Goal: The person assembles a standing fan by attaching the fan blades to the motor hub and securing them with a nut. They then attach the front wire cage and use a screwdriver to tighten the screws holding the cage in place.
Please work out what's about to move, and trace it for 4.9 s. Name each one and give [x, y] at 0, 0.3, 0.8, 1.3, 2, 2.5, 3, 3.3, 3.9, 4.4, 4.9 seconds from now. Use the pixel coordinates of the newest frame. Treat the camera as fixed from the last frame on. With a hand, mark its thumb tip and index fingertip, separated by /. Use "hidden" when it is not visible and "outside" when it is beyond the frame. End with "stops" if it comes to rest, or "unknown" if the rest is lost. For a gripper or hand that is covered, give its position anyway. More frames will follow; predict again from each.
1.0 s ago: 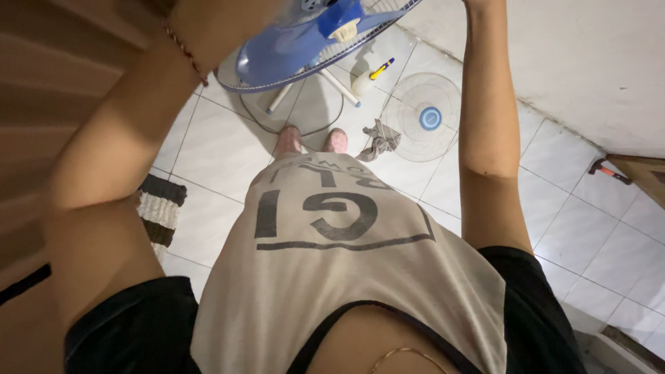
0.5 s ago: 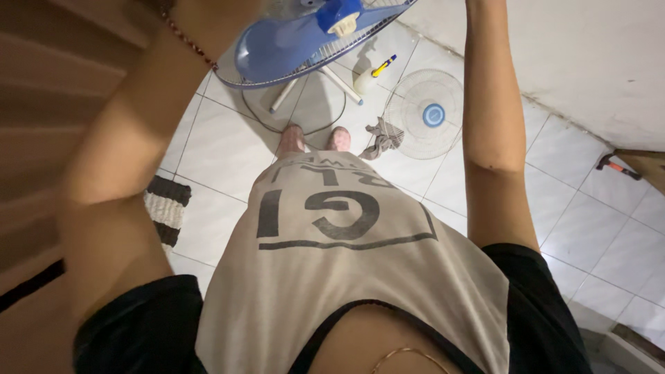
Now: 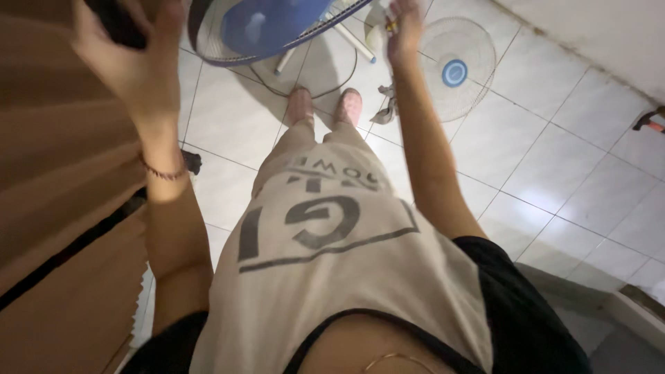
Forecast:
black-handled screwdriver: [112, 17] [194, 45] [211, 52] [200, 88] [345, 69] [336, 88] [330, 86] stops
white wire fan cage with blue center: [452, 72] [452, 72] [452, 72] [452, 72] [452, 72] [452, 72] [394, 86] [408, 89] [391, 56] [336, 51] [261, 39]
left hand: [187, 12]/outside [232, 52]/[211, 33] [236, 56]/[217, 34] [232, 97]/[205, 77] [348, 77]/[344, 77] [337, 90]/[333, 88] [330, 88]/[326, 86] [346, 67]/[347, 76] [356, 67]/[354, 74] [285, 75]/[271, 77] [56, 89]/[47, 74]
right hand: outside [348, 32]/[346, 28] [347, 38]/[346, 33] [362, 54]/[367, 47] [400, 107]/[396, 108] [396, 118]/[384, 122] [406, 128]/[398, 120] [406, 140]/[398, 129] [361, 158]/[358, 160] [385, 87]/[433, 26] [314, 87]/[355, 40]

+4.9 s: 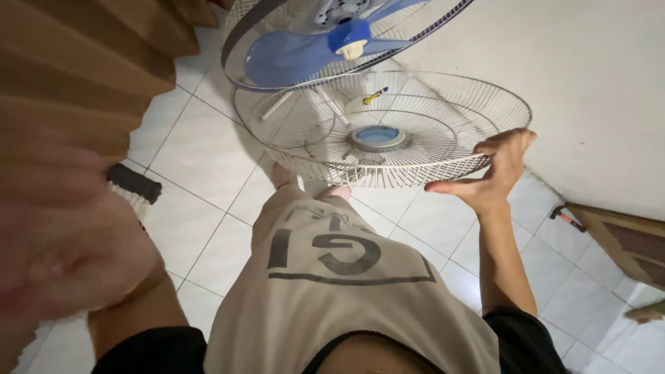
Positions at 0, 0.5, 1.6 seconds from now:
white wire fan cage with blue center: [380, 133] [482, 60] [440, 129]
left hand: [226, 159]/[212, 137] [347, 167]/[350, 155] [353, 173]/[354, 170]
right hand: [425, 190]/[482, 159] [400, 195]/[412, 181] [362, 194]/[362, 193]

